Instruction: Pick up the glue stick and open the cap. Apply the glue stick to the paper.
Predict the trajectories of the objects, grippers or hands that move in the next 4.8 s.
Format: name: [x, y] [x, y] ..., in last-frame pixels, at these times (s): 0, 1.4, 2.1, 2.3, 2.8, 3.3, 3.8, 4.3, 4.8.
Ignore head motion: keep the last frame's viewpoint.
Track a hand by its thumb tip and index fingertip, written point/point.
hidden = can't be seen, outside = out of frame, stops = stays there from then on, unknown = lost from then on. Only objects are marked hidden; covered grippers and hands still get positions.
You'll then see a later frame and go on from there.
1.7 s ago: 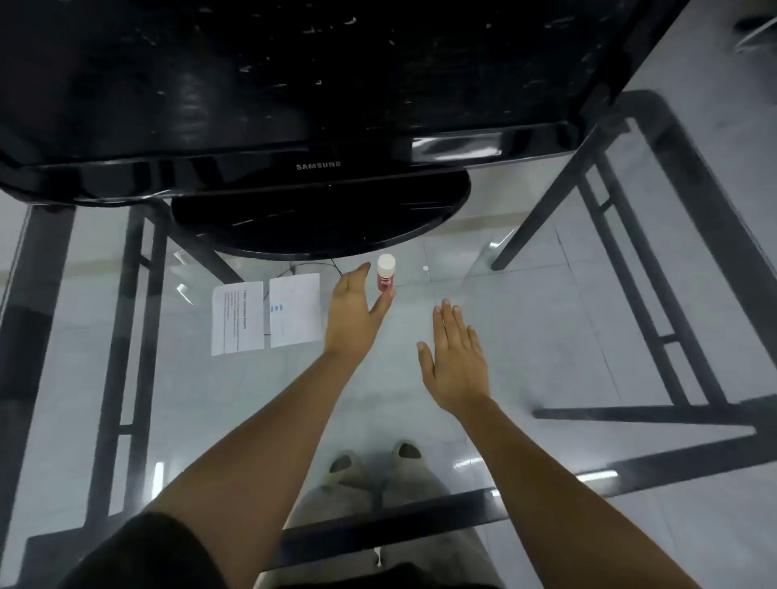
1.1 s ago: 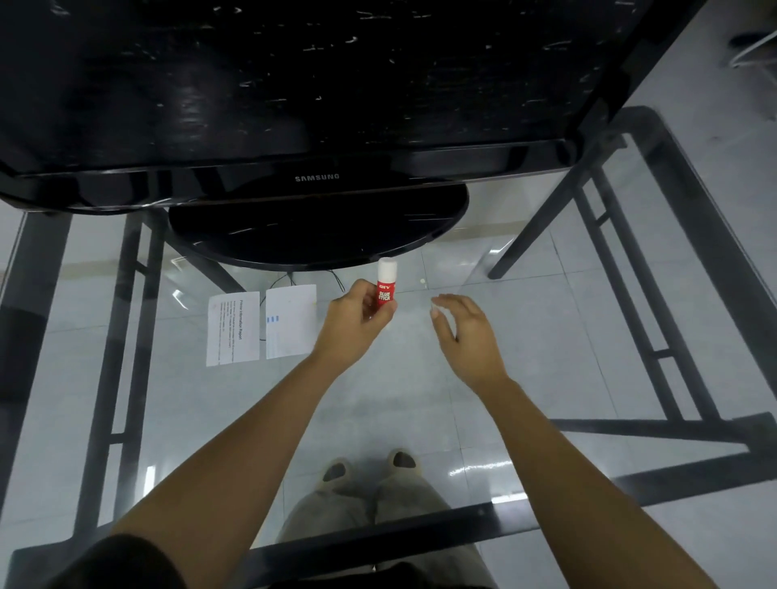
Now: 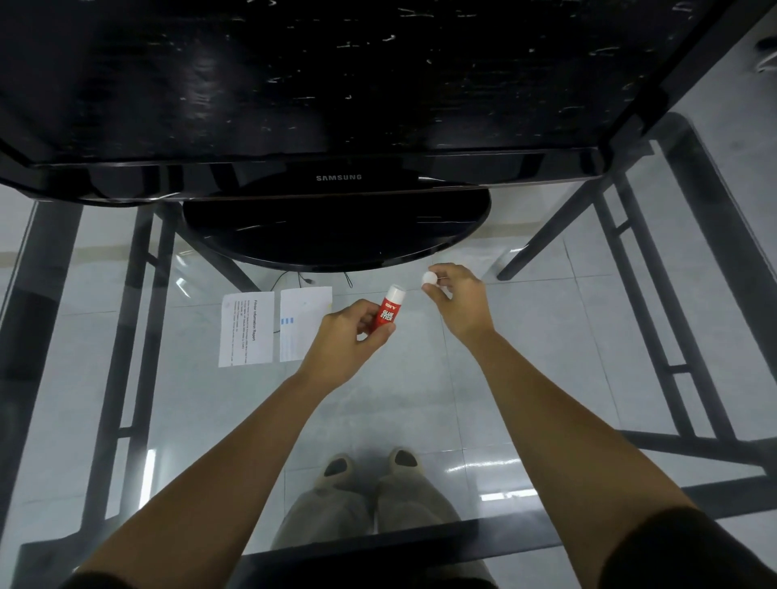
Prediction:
red and white glue stick: [387, 313] [401, 195] [400, 198] [407, 197] [404, 198] [395, 193] stops
left hand: [391, 325]/[383, 312] [398, 247]/[358, 209] [380, 251]/[363, 235] [368, 239]/[363, 227] [364, 241]/[368, 231] [358, 243]/[363, 233] [368, 243]/[360, 233] [379, 250]/[357, 233] [376, 253]/[354, 233]
right hand: [425, 285]/[431, 271] [423, 172]/[403, 180] [423, 167]/[396, 186] [436, 164]/[406, 181] [435, 168]/[402, 173] [422, 171]/[395, 174] [419, 167]/[400, 159] stops

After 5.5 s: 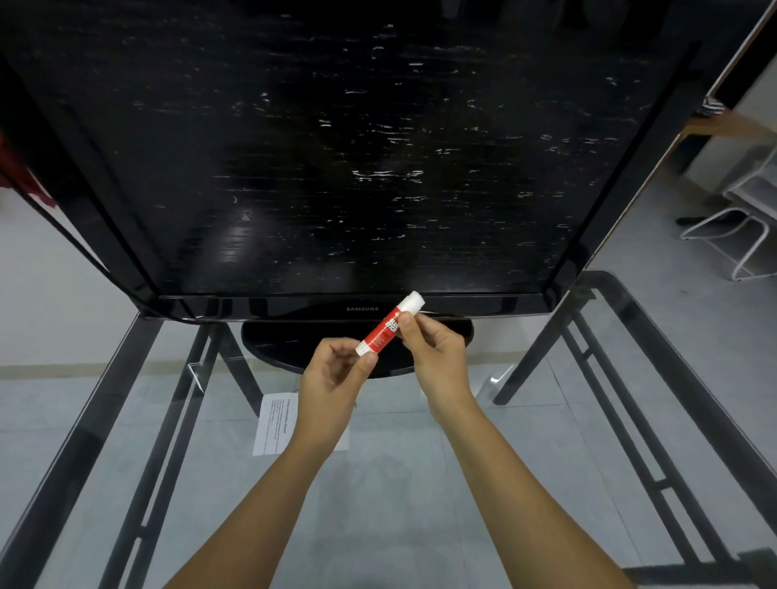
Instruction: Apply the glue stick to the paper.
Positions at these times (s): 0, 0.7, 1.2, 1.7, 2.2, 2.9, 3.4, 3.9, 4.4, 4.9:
red and white glue stick: [387, 327] [286, 368] [321, 428] [319, 451] [323, 472] [335, 489] [340, 478] [348, 475] [338, 452] [337, 442]
paper slip with blue marks: hidden [322, 420] [372, 473] [366, 468] stops
left hand: [372, 357]/[361, 343] [275, 393]/[271, 388] [311, 446]/[308, 441] [306, 447]/[313, 440] [338, 479]/[325, 456] [351, 500]/[345, 479] [354, 492]/[349, 475] [360, 487]/[354, 472] [351, 466]/[346, 456] [353, 459]/[346, 451]
right hand: [398, 317]/[391, 315] [329, 426]/[337, 396] [375, 492]/[379, 458] [371, 494]/[380, 459] [380, 494]/[382, 459] stops

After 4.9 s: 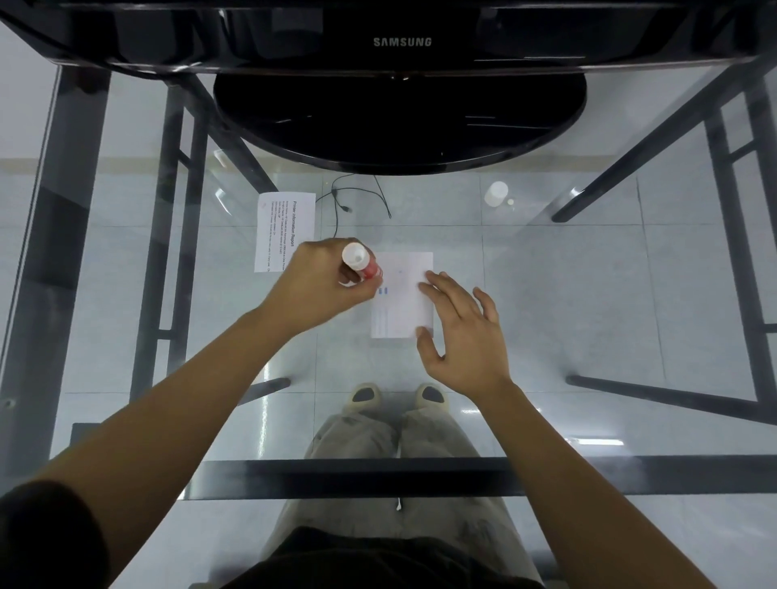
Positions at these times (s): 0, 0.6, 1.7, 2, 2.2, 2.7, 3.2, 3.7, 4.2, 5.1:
red and white glue stick: [363, 262] [384, 279] [393, 253] [404, 262] [397, 241] [409, 238] [425, 251] [427, 242] [385, 290] [404, 295]
left hand: [385, 285]/[376, 274] [401, 306]/[394, 291] [408, 274]/[400, 262] [413, 276]/[404, 263] [414, 267]/[405, 254] [421, 260]/[410, 247] [433, 261]/[422, 249] [434, 257]/[422, 247] [406, 313]/[401, 292] [416, 311]/[412, 293]
right hand: [416, 325]/[422, 283] [416, 325]/[422, 284] [413, 326]/[418, 294] [413, 328]/[422, 298] [413, 329]/[421, 298] [413, 327]/[423, 299] [414, 327]/[423, 299] [414, 327]/[422, 298] [428, 330]/[425, 291] [422, 334]/[438, 290]

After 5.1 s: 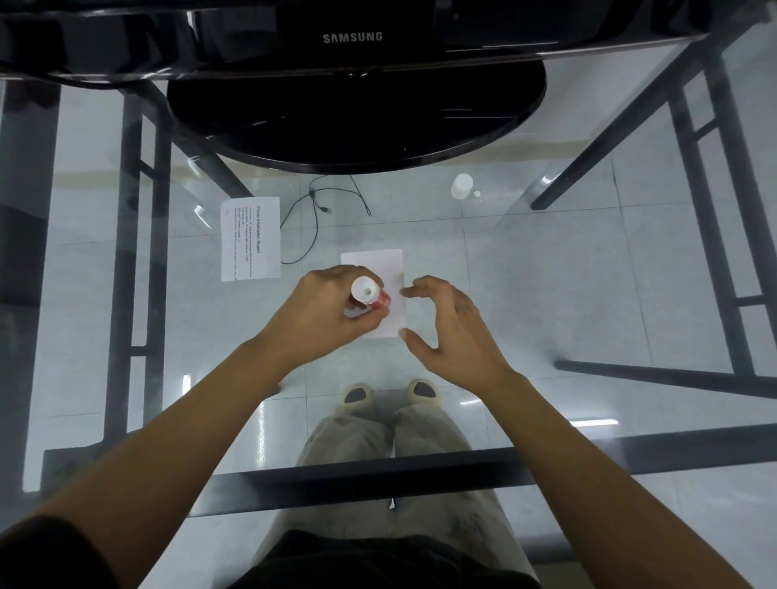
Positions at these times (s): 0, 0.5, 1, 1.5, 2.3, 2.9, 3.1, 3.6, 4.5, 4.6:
red and white glue stick: [373, 295] [381, 289] [388, 294] [382, 278] [371, 288] [344, 269] [363, 307] [326, 292] [429, 178] [434, 165]
left hand: [386, 311]/[381, 293] [396, 307]/[393, 290] [404, 312]/[402, 296] [402, 301]/[398, 283] [385, 294]/[375, 280] [364, 286]/[354, 272] [378, 321]/[369, 306] [349, 304]/[339, 282] [442, 194]/[429, 174] [442, 185]/[432, 165]
right hand: [397, 333]/[410, 287] [395, 331]/[406, 283] [395, 327]/[406, 273] [392, 329]/[418, 260] [392, 330]/[420, 257] [394, 332]/[418, 261] [393, 329]/[414, 261] [395, 327]/[393, 281] [462, 255]/[488, 217] [458, 256]/[486, 218]

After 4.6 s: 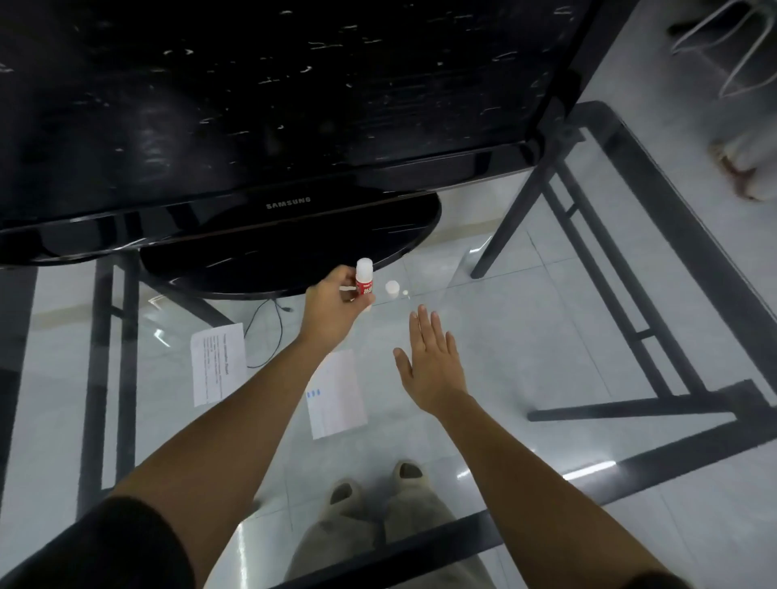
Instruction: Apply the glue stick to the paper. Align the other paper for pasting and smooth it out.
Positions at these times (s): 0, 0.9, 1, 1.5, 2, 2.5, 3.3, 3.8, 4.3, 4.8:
paper slip with blue marks: [335, 393] [335, 393] [335, 393] [333, 393] [333, 391] [386, 351] [369, 338] [344, 362] [330, 378] [330, 393]
paper slip with black heading and text: [220, 364] [220, 364] [220, 364] [220, 371] [256, 404] [275, 400] [315, 395] [294, 419] stops
left hand: [374, 294]/[363, 280] [302, 339]/[288, 307] [273, 360]/[260, 329] [237, 406]/[225, 378] [267, 442]/[262, 414] [276, 411]/[274, 381] [315, 396]/[312, 367] [304, 342]/[313, 356] [302, 347]/[307, 355] [297, 362]/[298, 366]
right hand: [399, 345]/[416, 310] [384, 351]/[399, 316] [368, 362]/[382, 326] [329, 405]/[359, 364] [329, 410]/[357, 357] [397, 358]/[394, 353] [380, 370]/[375, 341] [365, 402]/[345, 359] [355, 359]/[368, 330] [353, 368]/[348, 354]

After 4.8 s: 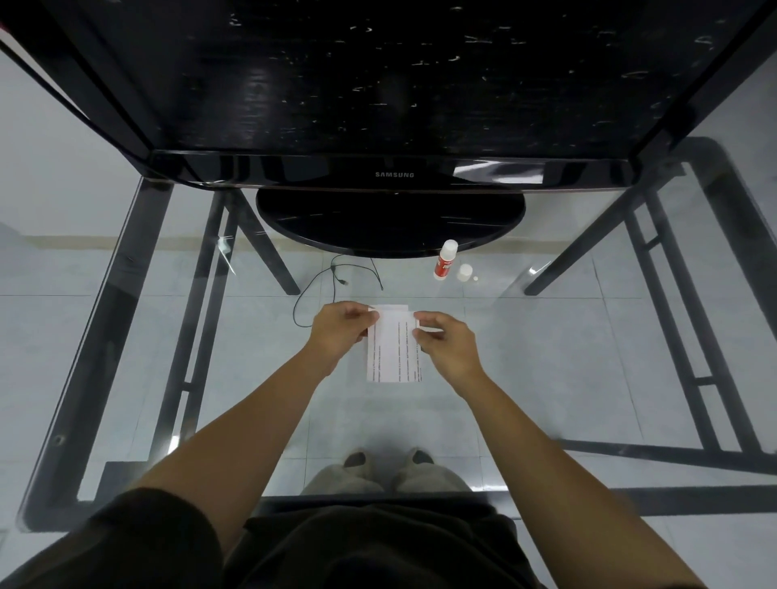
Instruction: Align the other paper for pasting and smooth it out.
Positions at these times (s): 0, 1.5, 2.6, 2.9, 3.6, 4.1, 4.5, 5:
left hand: [372, 313]/[372, 317] [362, 312]/[359, 307] [365, 317]/[366, 299] [364, 339]/[364, 305] [359, 386]/[381, 362] [371, 355]/[370, 320] stops
right hand: [418, 331]/[416, 318] [406, 319]/[406, 310] [403, 344]/[387, 306] [392, 342]/[390, 307] [392, 342]/[392, 307] [391, 347]/[390, 310] [400, 398]/[397, 367] [402, 389]/[401, 358]

